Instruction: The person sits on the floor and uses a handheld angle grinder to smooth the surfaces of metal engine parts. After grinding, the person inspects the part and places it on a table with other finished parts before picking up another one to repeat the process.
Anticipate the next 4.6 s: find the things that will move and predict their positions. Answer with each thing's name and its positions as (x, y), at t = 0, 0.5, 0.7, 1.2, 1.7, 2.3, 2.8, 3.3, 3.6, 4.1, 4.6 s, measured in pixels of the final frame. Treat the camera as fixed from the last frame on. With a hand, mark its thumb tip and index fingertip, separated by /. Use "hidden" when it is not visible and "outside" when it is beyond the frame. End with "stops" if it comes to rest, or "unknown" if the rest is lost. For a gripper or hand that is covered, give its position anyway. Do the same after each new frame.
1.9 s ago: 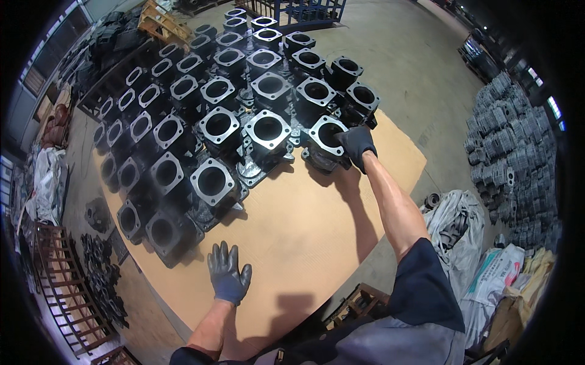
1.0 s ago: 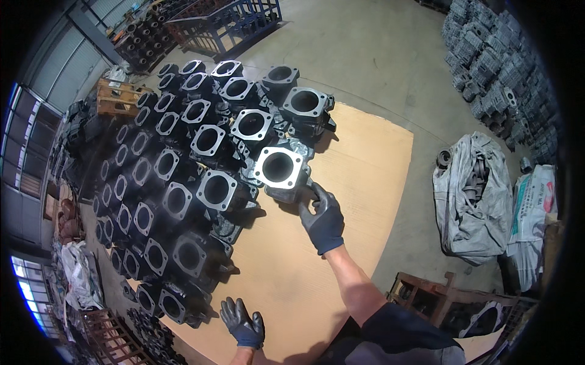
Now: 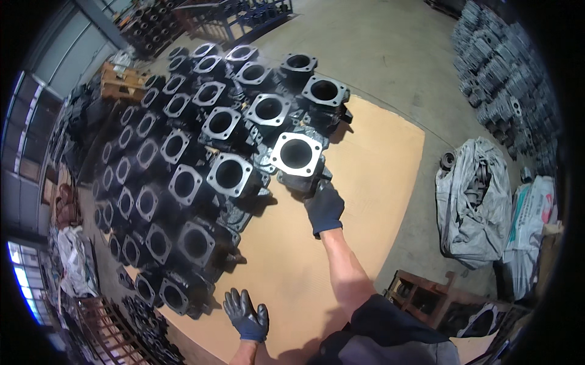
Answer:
left hand: (263, 307)/(244, 292) (263, 304)/(246, 290) (262, 304)/(244, 290) (264, 303)/(245, 290) (263, 305)/(245, 290) (260, 307)/(241, 293) (264, 298)/(245, 283) (273, 331)/(269, 328) outside outside outside
right hand: (308, 193)/(318, 185) (305, 151)/(317, 139) (308, 143)/(316, 137) (308, 137)/(317, 132) (305, 142)/(317, 137) (308, 199)/(314, 195) (318, 183)/(323, 176) (288, 317)/(295, 308) (287, 330)/(290, 325) (208, 318)/(211, 313) (142, 293)/(143, 289)

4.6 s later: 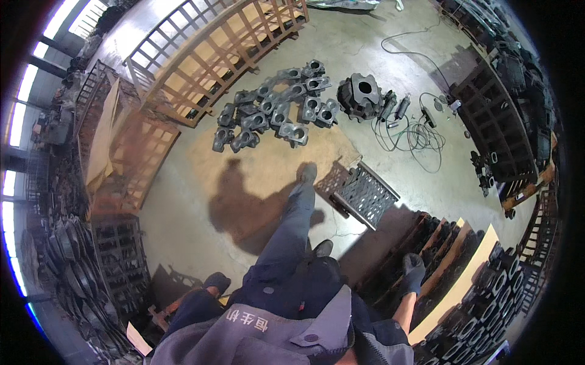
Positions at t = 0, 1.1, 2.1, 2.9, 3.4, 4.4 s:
dark cast housing with oblong flange and side port: (293, 134) (293, 134) (332, 118) (365, 92) (359, 92) (359, 89)
left hand: (228, 283)/(224, 283) (318, 113)/(313, 110) (327, 111)/(326, 111) (362, 83)/(364, 80) (357, 79)/(358, 78) (361, 73)/(360, 69)
right hand: (405, 258)/(407, 256) (411, 126)/(413, 127) (385, 116)/(384, 118) (374, 97)/(371, 96) (364, 96)/(360, 100) (379, 113)/(385, 120)

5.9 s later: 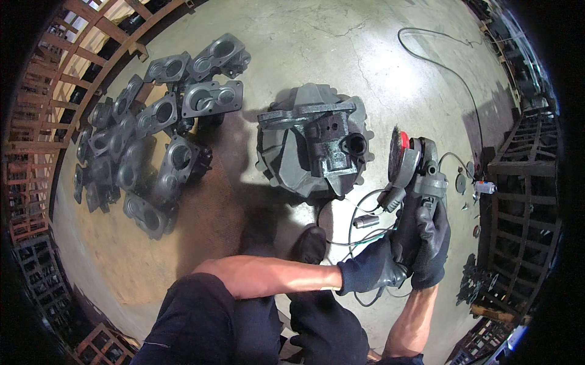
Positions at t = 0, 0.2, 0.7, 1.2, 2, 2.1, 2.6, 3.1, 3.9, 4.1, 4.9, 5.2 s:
angle grinder with red collar: (423, 192) (425, 193) (411, 194) (400, 187) (390, 175) (390, 175) (399, 177) (404, 176) (385, 173) (390, 171) (390, 175) (393, 165)
left hand: (399, 273)/(408, 249) (404, 276)/(412, 245) (414, 273)/(416, 266) (415, 258)/(428, 239) (417, 247)/(428, 226) (418, 248)/(429, 227) (426, 252)/(430, 231) (426, 251)/(430, 237) (414, 250)/(422, 223) (423, 250)/(427, 234) (417, 254)/(423, 231) (424, 248)/(427, 231)
right hand: (429, 208)/(418, 199) (414, 208)/(420, 197) (404, 225)/(411, 205) (396, 219)/(406, 194) (393, 207)/(401, 183) (393, 208)/(401, 184) (399, 208)/(405, 186) (397, 207)/(408, 184) (385, 206)/(400, 183) (391, 207)/(407, 183) (390, 208)/(403, 184) (394, 198)/(406, 177)

